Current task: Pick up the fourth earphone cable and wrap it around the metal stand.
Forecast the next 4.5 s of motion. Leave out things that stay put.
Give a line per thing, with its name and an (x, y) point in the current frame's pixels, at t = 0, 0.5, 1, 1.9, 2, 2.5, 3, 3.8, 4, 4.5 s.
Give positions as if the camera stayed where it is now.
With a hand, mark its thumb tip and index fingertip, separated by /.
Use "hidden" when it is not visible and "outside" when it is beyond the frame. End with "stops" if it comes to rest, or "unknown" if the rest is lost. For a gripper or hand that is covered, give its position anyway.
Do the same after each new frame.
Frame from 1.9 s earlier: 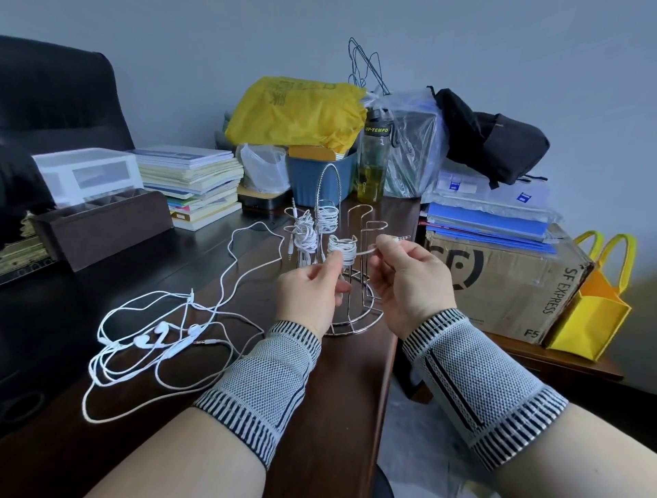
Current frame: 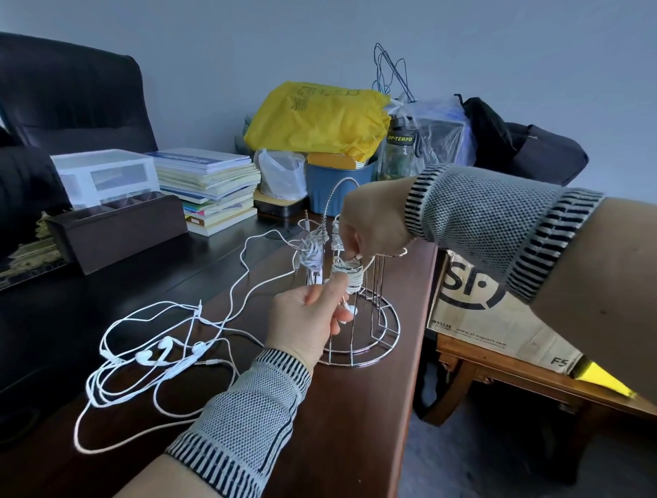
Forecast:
left hand: (344, 274)/(346, 301) (344, 271)/(347, 301) (344, 271)/(346, 302) (344, 272)/(348, 305) (343, 271)/(348, 303) (343, 267)/(345, 311) (342, 266)/(339, 265) (341, 262)/(339, 269) (344, 261)/(343, 270) (318, 265)/(322, 270)
right hand: (360, 250)/(349, 256) (358, 261)/(348, 260) (359, 268)/(346, 266) (344, 259)/(343, 255) (341, 259)/(345, 257) (347, 274)/(343, 265) (357, 266)/(351, 266) (348, 275)/(348, 259) (365, 252)/(352, 260) (381, 226)/(367, 228)

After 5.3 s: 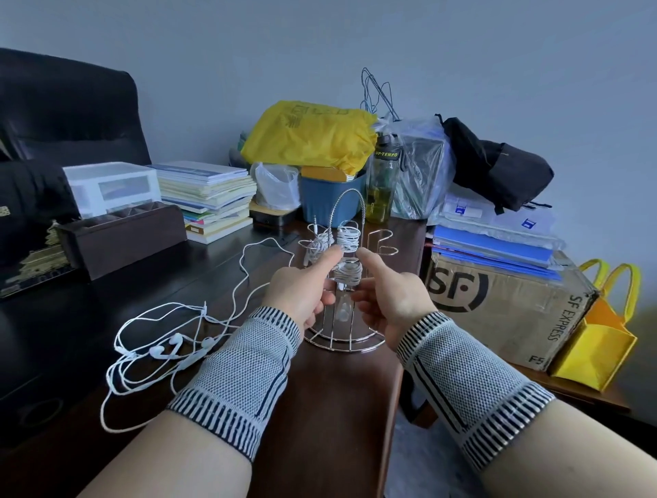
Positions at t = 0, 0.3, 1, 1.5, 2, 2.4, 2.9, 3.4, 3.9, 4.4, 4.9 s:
white wired earphones: (347, 272) (350, 270) (350, 265) (352, 266) (337, 246) stops
metal wire stand: (345, 293) (345, 293) (345, 293) (345, 293) (355, 286) (347, 269) (367, 269) stops
white wired earphones: (216, 321) (216, 321) (216, 321) (216, 321) (216, 321) (216, 321) (216, 321) (216, 321) (216, 321) (216, 321) (249, 342)
left hand: (338, 242)/(336, 283) (341, 246)/(339, 279) (319, 243)/(341, 278) (341, 248)/(342, 278) (322, 310)/(322, 319) (302, 312)/(302, 283) (331, 316)/(318, 318) (331, 317)/(320, 316) (332, 316)/(321, 312) (331, 310)/(323, 304) (251, 289)/(260, 289)
right hand: (356, 248)/(350, 286) (354, 250)/(355, 279) (382, 274)/(355, 294) (354, 291)/(355, 276) (381, 311)/(381, 287) (345, 323)/(360, 301) (341, 320)/(359, 300) (351, 317)/(359, 315) (343, 319)/(352, 321) (344, 317)/(351, 319) (308, 329)/(293, 320)

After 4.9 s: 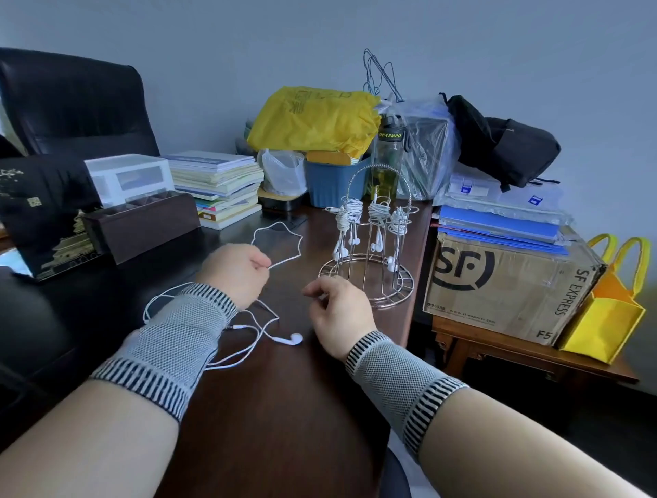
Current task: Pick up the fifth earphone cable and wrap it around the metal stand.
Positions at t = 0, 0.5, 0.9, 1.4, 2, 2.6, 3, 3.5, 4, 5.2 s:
white wired earphones: (262, 313) (252, 301) (252, 302) (297, 259) (341, 277) (316, 260) (304, 185) (310, 91) (324, 158) (341, 160)
left hand: (262, 265)/(270, 265) (233, 298)/(244, 286) (236, 290)/(238, 303) (292, 255)/(297, 253) (317, 304)/(312, 303) (298, 259)/(300, 271) (275, 170)/(274, 179) (260, 55)/(253, 74) (304, 156)/(295, 177) (329, 157)/(327, 170)
right hand: (316, 300)/(302, 292) (280, 330)/(284, 332) (280, 324)/(284, 322) (293, 269)/(287, 267) (370, 233)/(368, 239) (330, 270)/(325, 284) (377, 223)/(377, 238) (388, 151)/(384, 161) (385, 166)/(383, 176) (345, 218)/(347, 218)

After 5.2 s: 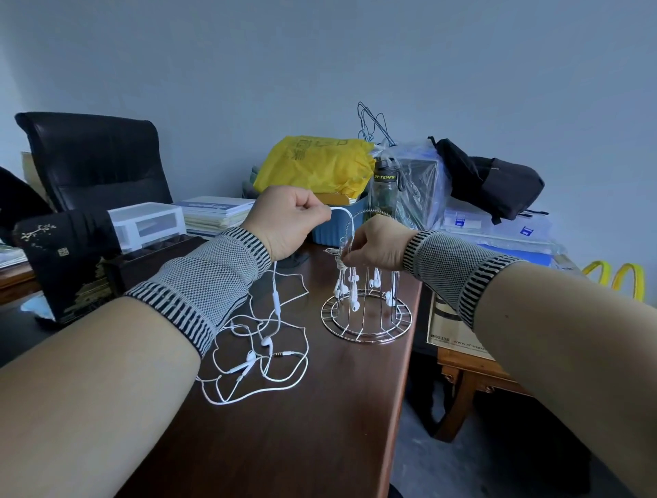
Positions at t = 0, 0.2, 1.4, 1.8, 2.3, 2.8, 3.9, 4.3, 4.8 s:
white wired earphones: (339, 209) (345, 209) (349, 211) (340, 212) (335, 223) (335, 242) (339, 324) (340, 344) (328, 328)
left hand: (327, 209)/(326, 220) (333, 210)/(331, 221) (337, 224)/(337, 238) (324, 224)/(324, 235) (316, 231)/(320, 243) (321, 244)/(322, 255) (331, 312)/(319, 328) (282, 308)/(273, 316) (289, 307)/(284, 314)
right hand: (344, 260)/(346, 260) (366, 225)/(365, 231) (384, 205)/(380, 207) (367, 219)/(364, 223) (349, 255)/(354, 260) (365, 257)/(356, 261) (349, 333)/(341, 288) (376, 360)/(379, 372) (360, 343)/(379, 367)

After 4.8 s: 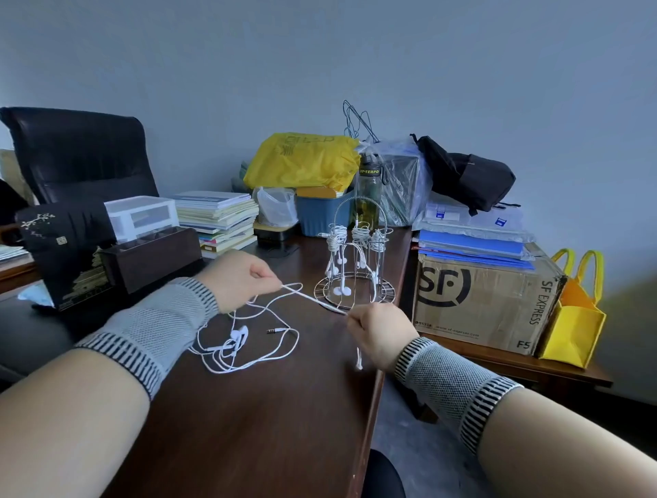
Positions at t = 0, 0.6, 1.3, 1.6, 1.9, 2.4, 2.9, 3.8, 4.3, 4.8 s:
white wired earphones: (318, 302) (323, 291) (320, 275) (304, 276) (320, 263) (359, 248) (384, 310) (362, 263) (356, 288) (364, 250)
left hand: (283, 284)/(278, 290) (288, 272)/(285, 275) (250, 250)/(247, 251) (263, 252)/(260, 254) (284, 262)/(283, 265) (289, 240)/(293, 274) (346, 257)/(338, 246) (347, 269)/(349, 265) (363, 261)/(372, 260) (348, 260)/(343, 256)
right hand: (348, 315)/(364, 333) (339, 301)/(354, 329) (340, 285)/(347, 305) (317, 284)/(326, 252) (346, 264)/(343, 277) (397, 260)/(386, 275) (429, 265)/(424, 287) (362, 284)/(354, 297) (368, 291)/(359, 292) (381, 237)/(379, 253)

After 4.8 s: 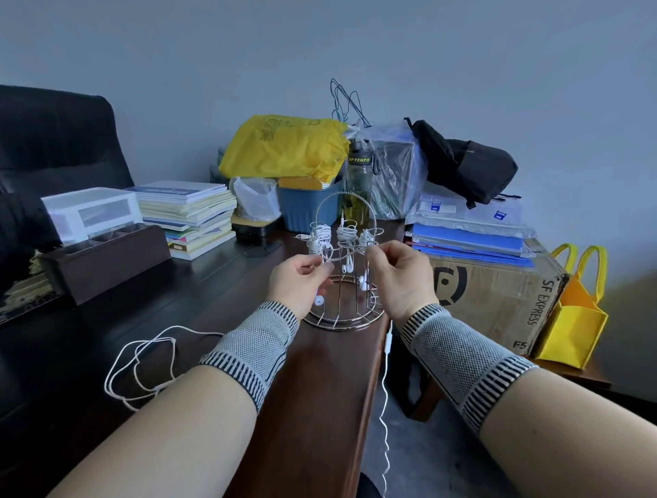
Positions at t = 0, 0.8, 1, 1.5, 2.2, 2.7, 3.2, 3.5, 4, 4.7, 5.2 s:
white wired earphones: (349, 257) (359, 264) (364, 267) (403, 390) (415, 359) (417, 357) (414, 317) (399, 317) (376, 384) (423, 383) (460, 344)
left hand: (330, 267)/(325, 262) (346, 277)/(351, 278) (350, 280)/(355, 278) (340, 292)/(356, 303) (354, 290)/(368, 294) (351, 263)/(368, 294) (357, 281)/(368, 286) (360, 282)/(366, 284) (358, 297)/(366, 300) (369, 274)/(379, 296) (365, 274)/(375, 298)
right hand: (369, 243)/(366, 262) (393, 242)/(390, 260) (396, 236)/(398, 255) (333, 269)/(341, 277) (376, 269)/(379, 277) (385, 272)/(381, 275) (372, 245)/(383, 256) (362, 249)/(368, 260) (344, 279)/(348, 284) (385, 283)/(407, 312) (421, 263)/(431, 269)

